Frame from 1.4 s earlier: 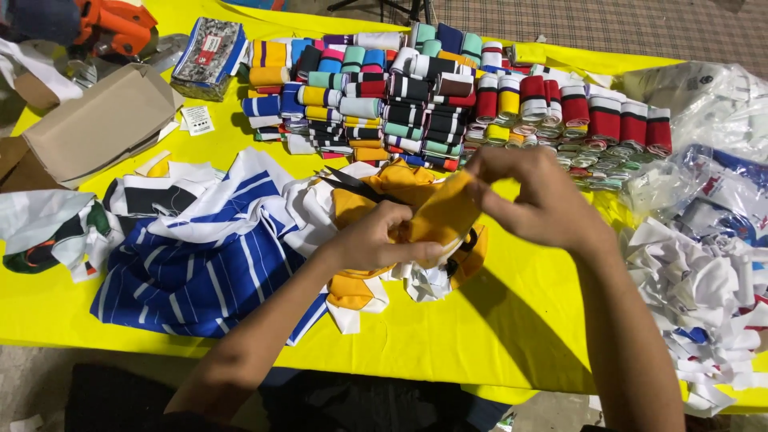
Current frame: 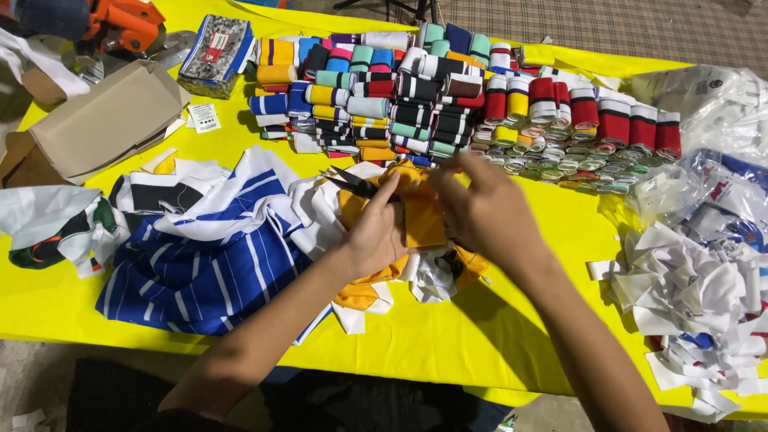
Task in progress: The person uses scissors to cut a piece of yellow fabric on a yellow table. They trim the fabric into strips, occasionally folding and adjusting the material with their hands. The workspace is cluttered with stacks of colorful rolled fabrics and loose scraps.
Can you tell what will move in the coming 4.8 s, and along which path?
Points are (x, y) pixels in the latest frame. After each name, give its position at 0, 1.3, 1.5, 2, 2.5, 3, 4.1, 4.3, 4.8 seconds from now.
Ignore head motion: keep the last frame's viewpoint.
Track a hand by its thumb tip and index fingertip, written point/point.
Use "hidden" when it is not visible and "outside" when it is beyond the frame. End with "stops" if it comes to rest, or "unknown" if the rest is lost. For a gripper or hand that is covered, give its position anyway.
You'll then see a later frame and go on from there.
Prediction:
small yellow fabric strip: (424, 216) (436, 227) (429, 227) (434, 223) (441, 215) (445, 201) (623, 118) stops
left hand: (396, 171)/(439, 196) (428, 224)/(430, 218) (417, 199)/(441, 207) (426, 228)/(446, 191) (431, 225)/(430, 203) (439, 205)/(416, 185) (605, 140)/(620, 117) (603, 142)/(619, 113) (474, 192)/(479, 172)
right hand: (442, 187)/(434, 184) (448, 215)/(453, 207) (431, 231)/(430, 220) (433, 228)/(441, 205) (441, 222)/(445, 210) (459, 212)/(473, 197) (640, 135)/(651, 126) (637, 139)/(650, 128) (512, 201)/(518, 193)

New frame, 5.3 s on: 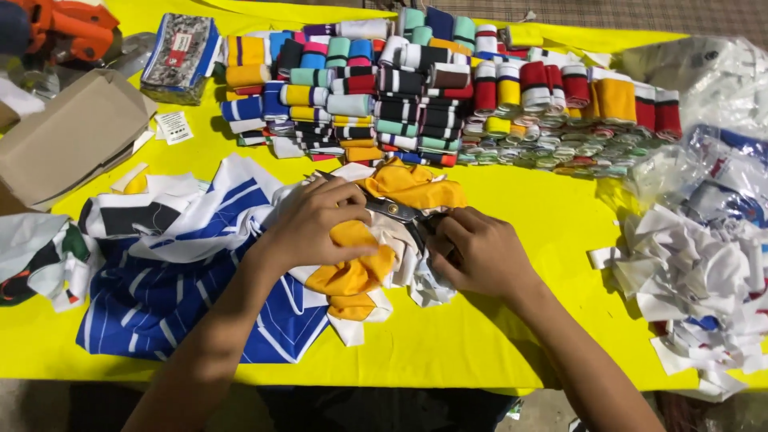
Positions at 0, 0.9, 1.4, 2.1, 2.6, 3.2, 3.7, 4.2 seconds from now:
black scissors with cloth-wrapped handle: (396, 210) (395, 212) (409, 218) (429, 212) (434, 203) (429, 206) (439, 198) (442, 192)
large yellow and white fabric: (368, 246) (364, 238) (364, 233) (375, 231) (368, 227) (371, 229) (365, 229) (375, 230)
left hand: (378, 247)/(368, 223) (328, 174)/(336, 185) (311, 174)/(320, 171) (359, 208)/(339, 192) (325, 192)/(333, 166) (338, 206)/(361, 191) (317, 220)/(323, 186) (379, 225)/(376, 219)
right hand: (430, 257)/(444, 242) (433, 274)/(440, 234) (444, 265)/(437, 260) (445, 268)/(442, 255) (443, 256)/(442, 249) (443, 271)/(442, 248) (447, 265)/(440, 242) (448, 267)/(443, 237)

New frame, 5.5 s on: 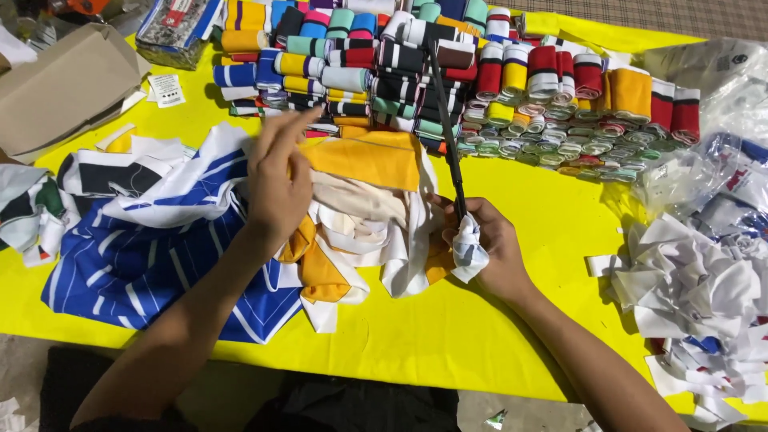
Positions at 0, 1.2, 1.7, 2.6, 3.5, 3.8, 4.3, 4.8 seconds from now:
black scissors with cloth-wrapped handle: (455, 172) (484, 169) (473, 167) (474, 173) (426, 234) (436, 229) stops
left hand: (301, 147)/(319, 112) (375, 206)/(384, 145) (407, 179)/(400, 165) (398, 165)/(388, 134) (380, 133)/(371, 96) (385, 143)/(362, 88) (386, 145)/(372, 102) (382, 148)/(377, 115)
right hand: (444, 232)/(442, 207) (465, 244)/(469, 217) (456, 238)/(462, 205) (461, 261)/(463, 242) (479, 301)/(444, 297) (482, 297)/(442, 300) (462, 301)/(438, 294) (466, 299)/(437, 296)

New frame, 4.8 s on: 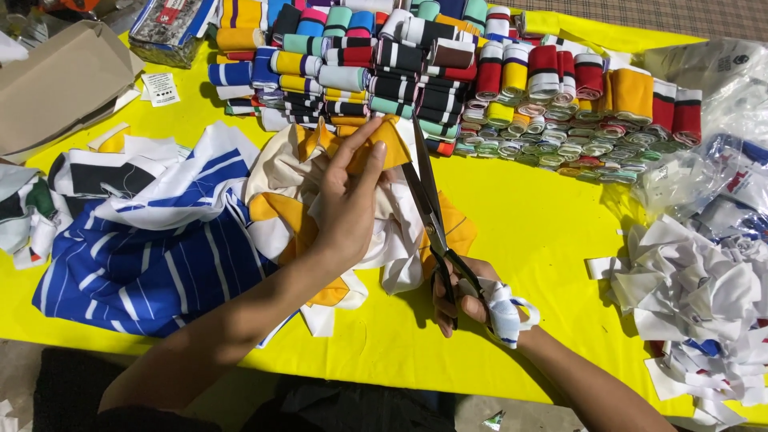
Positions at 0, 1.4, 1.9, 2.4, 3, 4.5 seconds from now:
black scissors with cloth-wrapped handle: (434, 230) (432, 221) (428, 212) (430, 220) (433, 225) (436, 219)
large yellow and white fabric: (370, 210) (369, 202) (363, 187) (353, 192) stops
left hand: (380, 152)/(374, 118) (407, 154)/(386, 112) (401, 151)/(381, 112) (400, 169)/(381, 130) (408, 171)/(382, 128) (411, 171)/(372, 109)
right hand: (465, 305)/(436, 301) (442, 294)/(427, 282) (432, 280)/(426, 278) (435, 295)/(437, 296) (433, 292)/(438, 295) (424, 280)/(434, 284)

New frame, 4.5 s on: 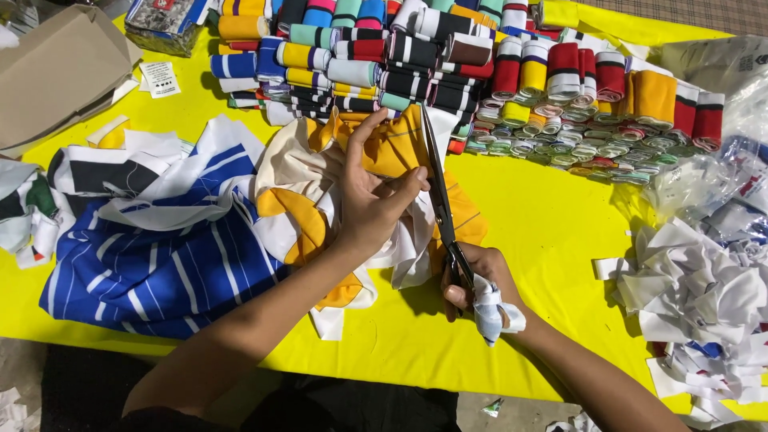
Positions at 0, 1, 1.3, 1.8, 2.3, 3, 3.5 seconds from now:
left hand: (423, 176)/(384, 111) (424, 182)/(373, 109) (425, 184)/(373, 110) (430, 187)/(376, 110) (431, 187)/(367, 107) stops

